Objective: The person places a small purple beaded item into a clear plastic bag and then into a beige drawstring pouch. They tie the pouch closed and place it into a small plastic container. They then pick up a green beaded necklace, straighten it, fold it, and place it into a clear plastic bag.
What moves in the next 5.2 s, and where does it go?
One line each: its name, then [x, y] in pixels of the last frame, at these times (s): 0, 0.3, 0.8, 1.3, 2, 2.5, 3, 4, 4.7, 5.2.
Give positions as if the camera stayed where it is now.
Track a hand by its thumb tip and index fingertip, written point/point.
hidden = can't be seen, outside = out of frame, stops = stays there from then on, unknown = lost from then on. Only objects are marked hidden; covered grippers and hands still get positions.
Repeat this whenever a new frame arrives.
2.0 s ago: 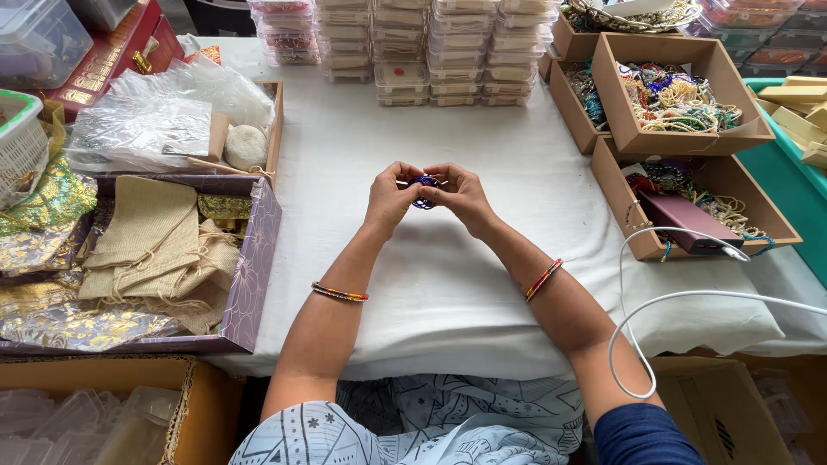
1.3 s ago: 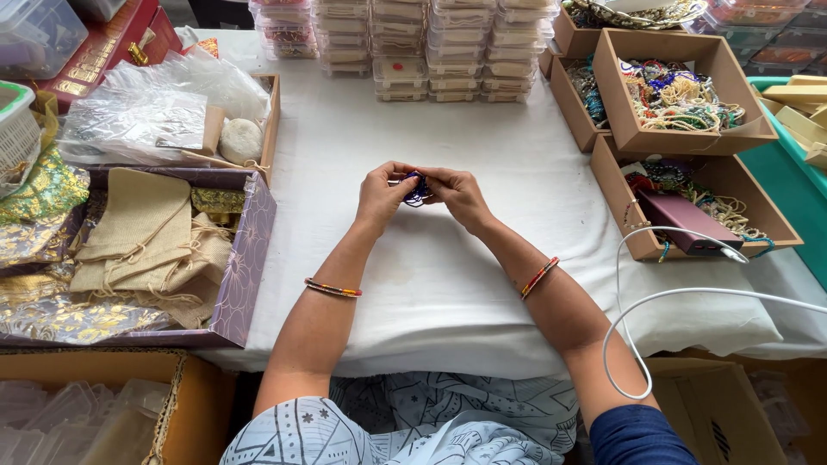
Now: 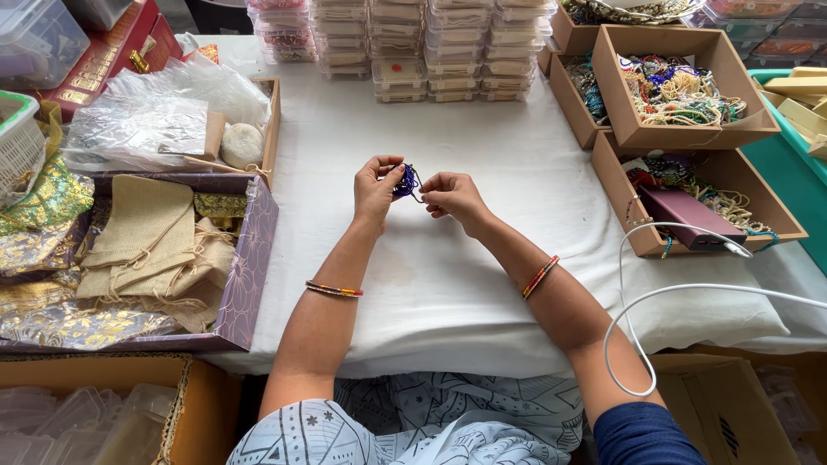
purple beaded necklace: [406, 182] [406, 180] [410, 186] [417, 187] [418, 185] [427, 184] [425, 190] [426, 199] [431, 189] [433, 190]
left hand: [402, 165]/[403, 161] [401, 165]/[402, 160] [408, 176]/[412, 170] [412, 171]/[421, 169] [417, 171]/[416, 169] [425, 175]/[422, 176] [421, 161]/[413, 175] [197, 128]/[193, 124] [397, 176]/[404, 174] [413, 176]/[414, 176]
right hand: [423, 195]/[423, 193] [430, 173]/[431, 172] [408, 212]/[404, 205] [419, 183]/[428, 181] [427, 179]/[423, 164] [428, 184]/[425, 170] [433, 183]/[428, 173] [432, 190]/[426, 182] [436, 183]/[431, 172] [434, 189]/[424, 172]

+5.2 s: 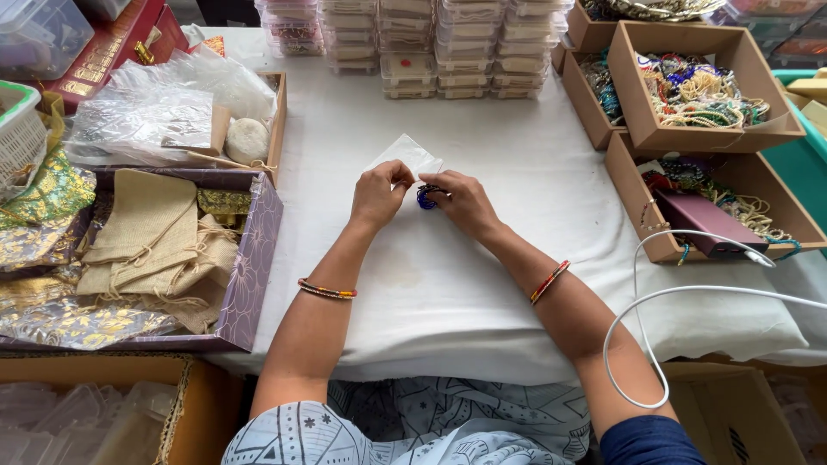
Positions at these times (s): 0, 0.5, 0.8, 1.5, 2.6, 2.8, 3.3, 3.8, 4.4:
purple beaded necklace: [428, 196] [408, 187] [411, 183] hidden [416, 190] [427, 186] [424, 178] [415, 185] [441, 170]
small clear plastic bag: [407, 159] [400, 183] [425, 173] [420, 175] [430, 162] [433, 160] [440, 154] [433, 162] [429, 157]
left hand: [409, 181]/[410, 181] [406, 190]/[413, 170] [412, 191]/[422, 170] [433, 179]/[429, 159] [428, 184]/[433, 179] [421, 174]/[432, 173] [430, 188]/[429, 173] [411, 171]/[418, 169] [427, 196]/[431, 149]
right hand: [429, 195]/[419, 177] [419, 187]/[406, 178] [427, 190]/[423, 190] [434, 187]/[433, 184] [469, 147]/[477, 127] [461, 161]/[465, 160] [464, 152]/[468, 144] [463, 161]/[466, 156] [438, 175]/[442, 161]

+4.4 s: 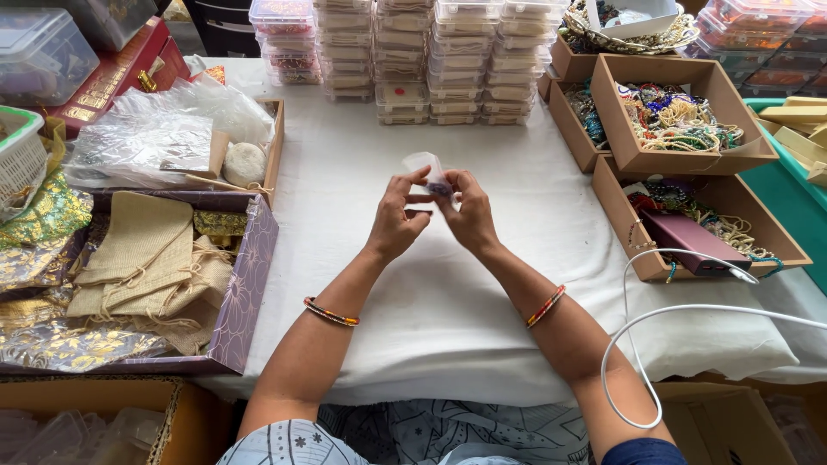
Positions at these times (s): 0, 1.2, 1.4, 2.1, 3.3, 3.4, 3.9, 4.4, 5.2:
purple beaded necklace: [439, 189] [433, 224] [434, 225] [430, 220] [426, 195] [428, 199] [431, 200] [429, 203] [449, 188]
small clear plastic bag: [428, 176] [437, 211] [437, 214] [436, 207] [425, 192] [431, 197] [432, 199] [431, 202] [452, 187]
beige drawstring pouch: [143, 232] [143, 232] [143, 232] [143, 232] [143, 232] [143, 232] [159, 224] [351, 140] [383, 179]
left hand: [426, 213]/[430, 168] [438, 226]/[430, 217] [437, 228]/[435, 217] [436, 225]/[432, 216] [419, 194]/[406, 178] [396, 177]/[381, 155] [177, 251]/[149, 231] [339, 127]/[353, 120] [379, 207]/[384, 196]
right hand: [437, 193]/[440, 180] [443, 182]/[441, 181] [439, 188]/[442, 191] [445, 176]/[442, 170] [418, 209]/[425, 176] [423, 210]/[433, 177] [424, 205]/[430, 187] [424, 208]/[429, 188] [444, 193]/[456, 174]

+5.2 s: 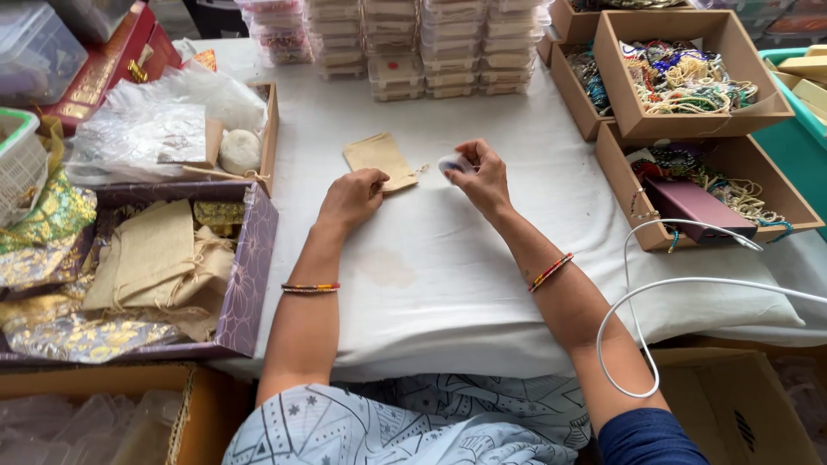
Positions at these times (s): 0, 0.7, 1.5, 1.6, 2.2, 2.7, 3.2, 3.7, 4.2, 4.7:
small clear plastic bag: [454, 165] [414, 189] [412, 183] [412, 184] [411, 189] hidden hidden hidden hidden hidden
beige drawstring pouch: [380, 163] [389, 170] [396, 169] [397, 170] [398, 170] [401, 170] [404, 176] [396, 171] [413, 172] [417, 177]
left hand: [380, 191]/[385, 179] [413, 191]/[418, 171] [412, 190]/[418, 170] [417, 190]/[424, 174] [411, 195]/[423, 175] [416, 200]/[431, 184] [399, 198]/[391, 177] [406, 199]/[400, 190] [402, 187]/[399, 186] [396, 186]/[394, 181]
right hand: [446, 172]/[457, 151] [420, 202]/[408, 190] [423, 195]/[412, 194] [430, 194]/[424, 197] [418, 207]/[413, 199] [419, 192]/[429, 161] [418, 195]/[416, 169] [410, 192]/[415, 177] [419, 189]/[423, 177] [412, 209]/[410, 203]

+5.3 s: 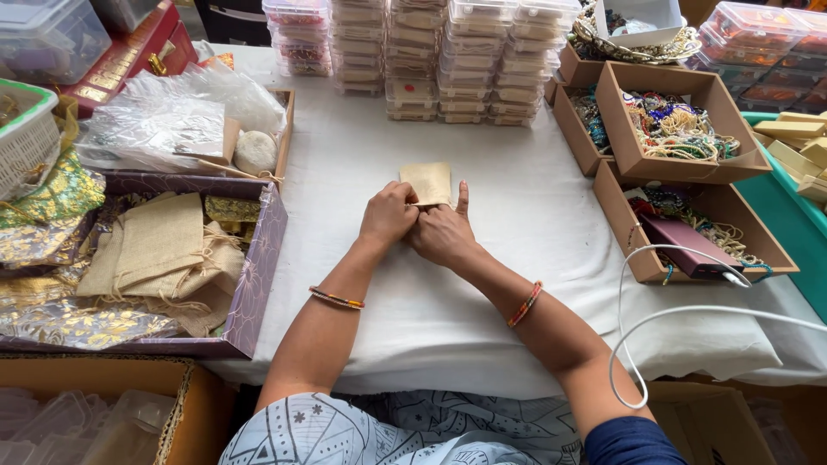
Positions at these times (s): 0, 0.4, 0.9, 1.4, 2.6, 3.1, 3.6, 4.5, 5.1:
beige drawstring pouch: [426, 187] [425, 198] [422, 201] [417, 189] [425, 211] [427, 215] [429, 212] [471, 187] [430, 194]
left hand: [410, 205]/[411, 200] [434, 221]/[406, 227] [404, 184]/[398, 190] [411, 180]/[417, 180] [411, 202]/[400, 180] [411, 200]/[399, 197] [399, 180]/[394, 181] [410, 193]/[405, 177] [421, 187]/[388, 155]
right hand: [409, 228]/[419, 221] [429, 187]/[446, 144] [410, 227]/[412, 182] [417, 196]/[440, 149] [441, 193]/[458, 157] [438, 190]/[441, 180] [451, 180]/[456, 179] [407, 215]/[415, 184] [451, 182]/[456, 157]

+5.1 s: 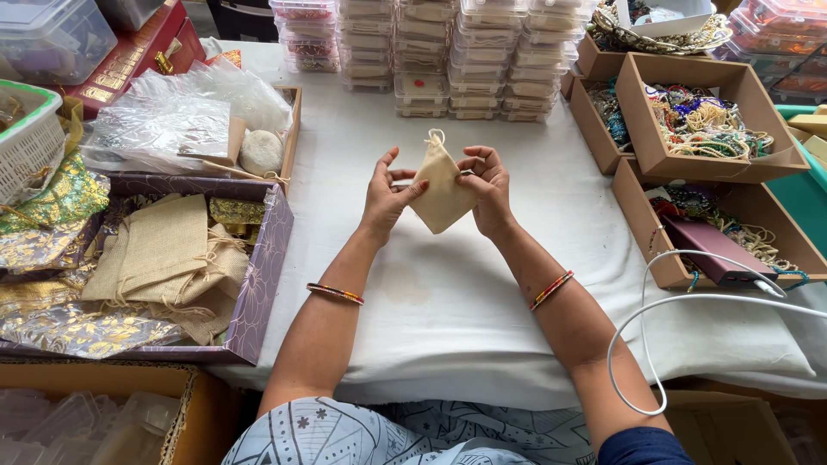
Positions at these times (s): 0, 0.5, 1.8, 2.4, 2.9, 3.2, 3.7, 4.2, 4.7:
beige drawstring pouch: [439, 189] [435, 200] [434, 173] [418, 193] [419, 194] [418, 192] [412, 188] [422, 195] [424, 199]
left hand: [430, 182]/[397, 149] [418, 184]/[417, 179] [417, 182]/[419, 172] [407, 220]/[407, 216] [409, 208]/[416, 197] [414, 209]/[415, 201] [414, 205]/[408, 201] [404, 205]/[407, 202] [408, 213]/[406, 209]
right hand: [460, 177]/[465, 151] [446, 180]/[448, 173] [455, 173]/[450, 165] [458, 210]/[450, 201] [451, 202]/[451, 209] [440, 204]/[441, 200] [432, 219]/[428, 212] [425, 222]/[420, 217] [429, 218]/[428, 213]

